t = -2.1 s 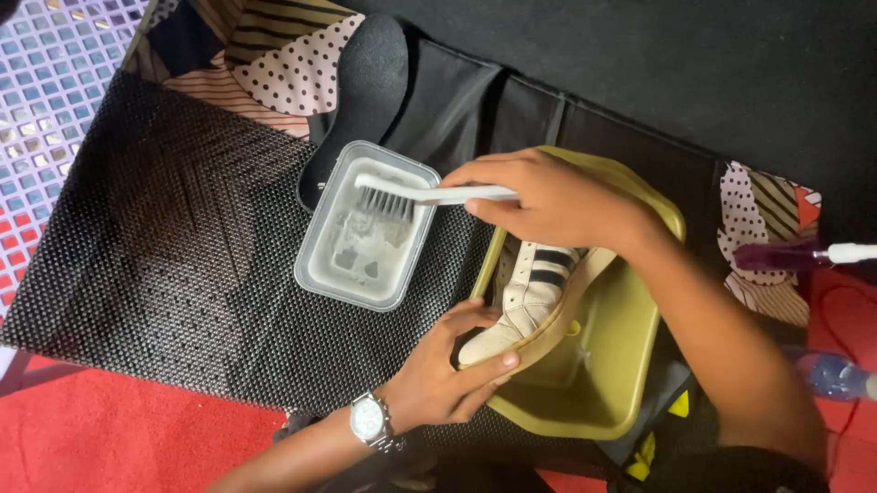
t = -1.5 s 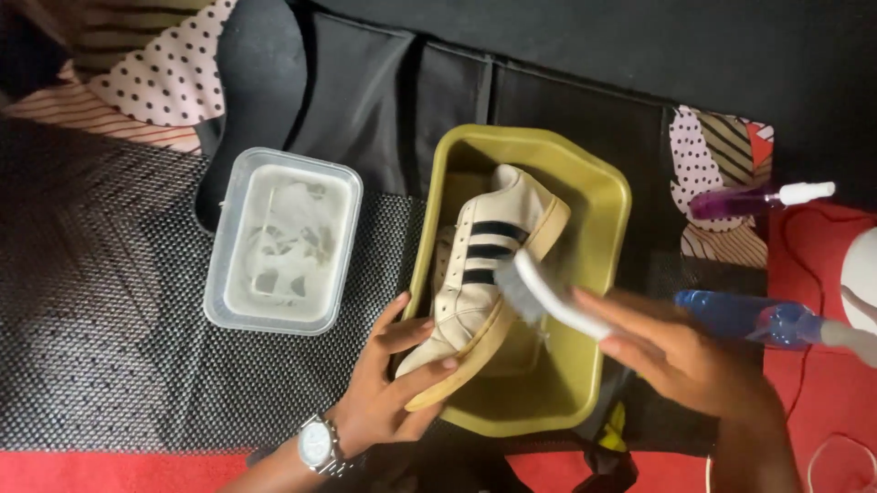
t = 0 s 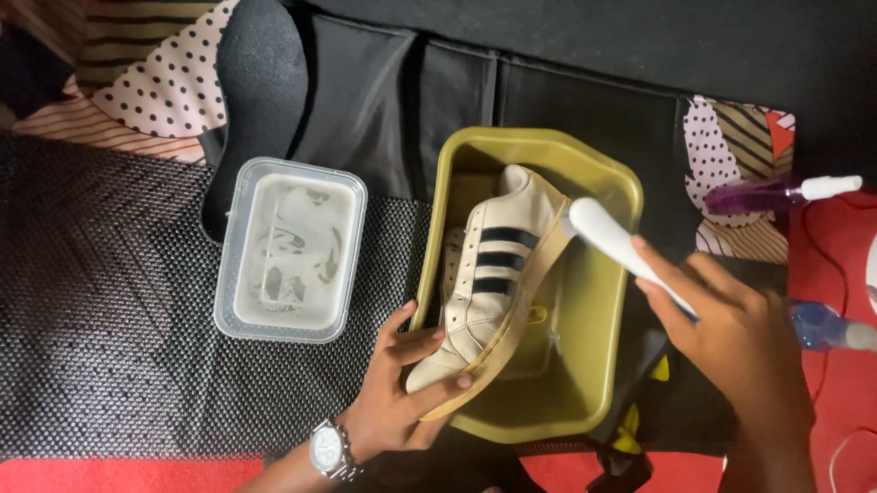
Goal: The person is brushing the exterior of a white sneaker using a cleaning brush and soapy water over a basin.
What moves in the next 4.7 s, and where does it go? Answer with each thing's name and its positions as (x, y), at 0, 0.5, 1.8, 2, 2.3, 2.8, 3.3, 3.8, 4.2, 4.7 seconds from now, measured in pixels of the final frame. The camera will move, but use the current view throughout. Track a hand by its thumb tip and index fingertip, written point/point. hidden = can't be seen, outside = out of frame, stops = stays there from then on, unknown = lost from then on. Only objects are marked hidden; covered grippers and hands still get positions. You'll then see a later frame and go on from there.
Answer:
white cleaning brush: (630, 255) (599, 300) (600, 307) (587, 328) (597, 303) (594, 317) (605, 308) (621, 276) (592, 319) (598, 313)
left hand: (453, 399)/(467, 374) (452, 401)/(466, 375) (452, 396)/(464, 374) (448, 395)/(464, 373) (453, 398)/(464, 375) (454, 399)/(465, 375) (454, 398)/(466, 376) (453, 402)/(456, 370) (443, 403)/(447, 370) (446, 403)/(447, 373)
right hand: (643, 295)/(632, 252) (634, 327)/(611, 289) (627, 340)/(607, 298) (619, 351)/(592, 317) (623, 333)/(602, 291) (619, 340)/(602, 307) (632, 332)/(616, 297) (641, 295)/(628, 258) (614, 333)/(598, 310) (613, 328)/(600, 300)

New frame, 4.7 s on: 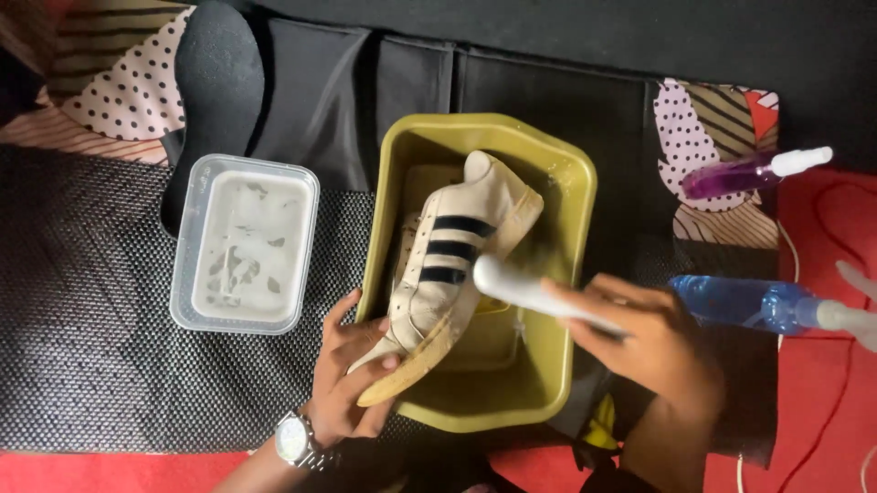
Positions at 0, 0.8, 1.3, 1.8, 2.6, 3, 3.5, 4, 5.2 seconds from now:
white cleaning brush: (550, 299) (549, 278) (557, 262) (542, 304) (529, 321) (512, 360) (560, 286) (512, 314) (496, 354)
left hand: (394, 394)/(391, 362) (392, 388)/(396, 365) (382, 417)/(401, 368) (388, 401)/(395, 369) (392, 409)/(399, 369) (394, 407)/(400, 367) (407, 391)/(391, 362) (404, 386)/(389, 361) (400, 384)/(389, 362)
right hand: (568, 315)/(548, 284) (571, 303)/(552, 264) (576, 290)/(563, 248) (565, 326)/(546, 290) (553, 335)/(546, 303) (540, 368)/(515, 339) (571, 294)/(571, 268) (527, 319)/(523, 294) (520, 370)/(509, 333)

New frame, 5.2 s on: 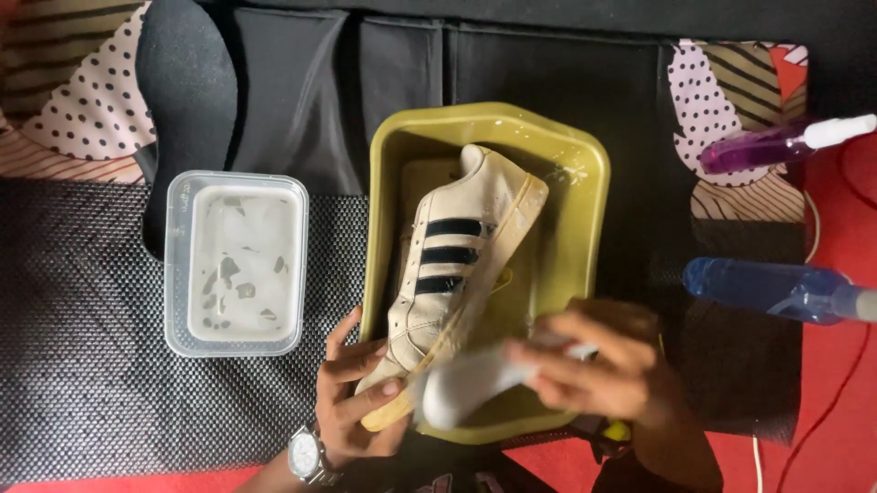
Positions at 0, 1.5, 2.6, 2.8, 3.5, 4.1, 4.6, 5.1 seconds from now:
white sneaker with black stripes: (447, 277) (444, 277) (447, 282) (464, 309) (498, 185) (490, 180) (479, 166) (484, 170)
white cleaning brush: (504, 368) (558, 253) (567, 243) (586, 238) (645, 215) (632, 178) (547, 264) (536, 285)
left hand: (407, 404)/(392, 388) (415, 408)/(396, 386) (414, 410)/(385, 316) (368, 445)/(413, 353) (382, 336)/(389, 267) (392, 317)/(399, 257) (372, 308)/(382, 248) (380, 315)/(388, 254)
right hand: (531, 384)/(518, 347) (576, 274)/(576, 242) (612, 273)/(579, 236) (621, 278)/(589, 225) (648, 248)/(682, 204) (633, 221)/(661, 186) (583, 285)/(582, 259) (577, 299)/(581, 278)

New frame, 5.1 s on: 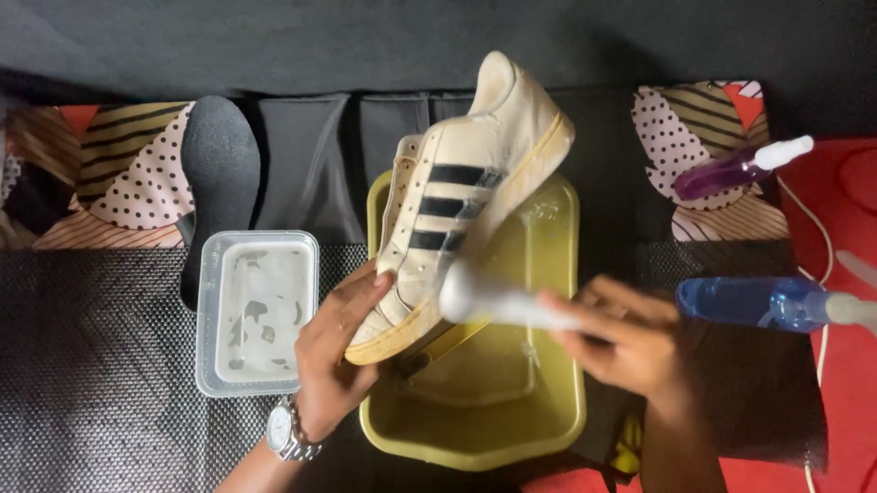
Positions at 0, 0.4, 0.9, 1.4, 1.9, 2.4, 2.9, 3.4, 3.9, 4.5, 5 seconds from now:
white cleaning brush: (518, 305) (521, 293) (515, 331) (570, 241) (541, 273) (551, 262) (566, 237) (597, 211) (571, 236) (557, 256) (558, 254)
right hand: (559, 316)/(554, 294) (563, 307)/(557, 285) (555, 332)/(546, 323) (592, 262)/(596, 243) (578, 286)/(579, 267) (581, 275)/(579, 261) (590, 263)/(598, 241) (606, 244)/(623, 221) (588, 262)/(596, 241) (581, 275)/(589, 256) (583, 269)/(591, 250)

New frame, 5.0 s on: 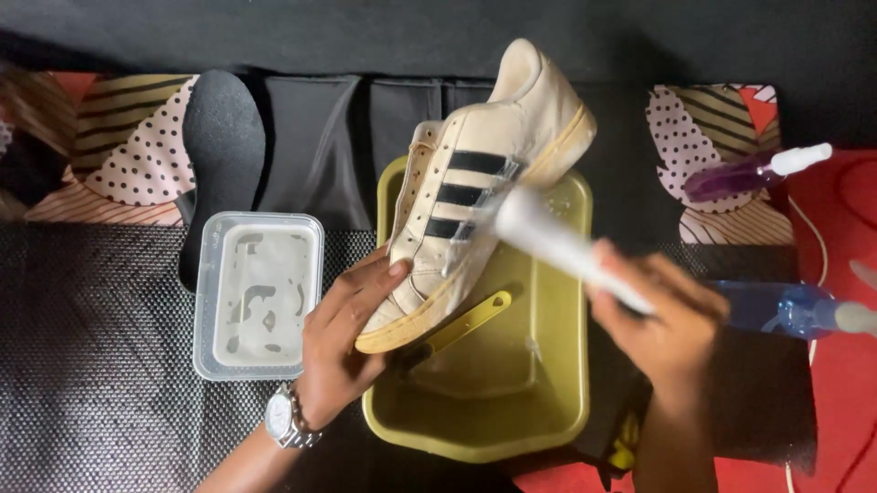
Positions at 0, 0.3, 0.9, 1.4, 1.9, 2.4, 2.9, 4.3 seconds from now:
white cleaning brush: (573, 253) (596, 234) (585, 248) (589, 243) (559, 296) (549, 302) (546, 297) (582, 247)
right hand: (596, 270)/(607, 251) (608, 264)/(614, 246) (609, 267)/(615, 248) (609, 267)/(618, 246) (585, 312)/(587, 286) (586, 317)/(588, 299) (584, 309)/(586, 295) (604, 272)/(610, 248)

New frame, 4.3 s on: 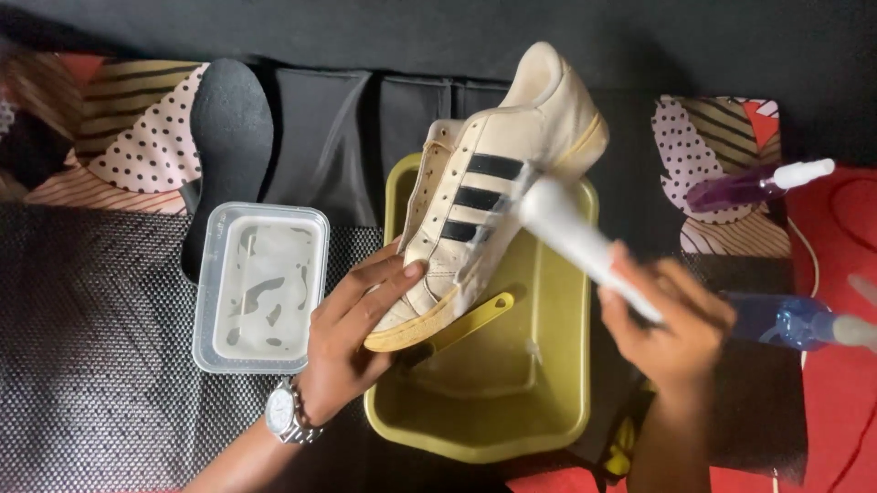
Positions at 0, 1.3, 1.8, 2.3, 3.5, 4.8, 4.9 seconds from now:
white sneaker with black stripes: (486, 197) (487, 199) (484, 196) (486, 198) (477, 204) (465, 205) (465, 204)
white cleaning brush: (589, 251) (607, 233) hidden hidden (848, 270) (857, 261) (870, 271)
blue spray bottle: (789, 322) (789, 322) (789, 322) (789, 322) (706, 289) (730, 276) (755, 287)
left hand: (382, 325)/(412, 272) (389, 322)/(411, 272) (395, 321)/(411, 269) (389, 325)/(413, 271) (366, 336)/(402, 276) (368, 329)/(388, 281) (370, 328)/(389, 280)
right hand: (611, 277)/(618, 253) (631, 262)/(641, 242) unknown

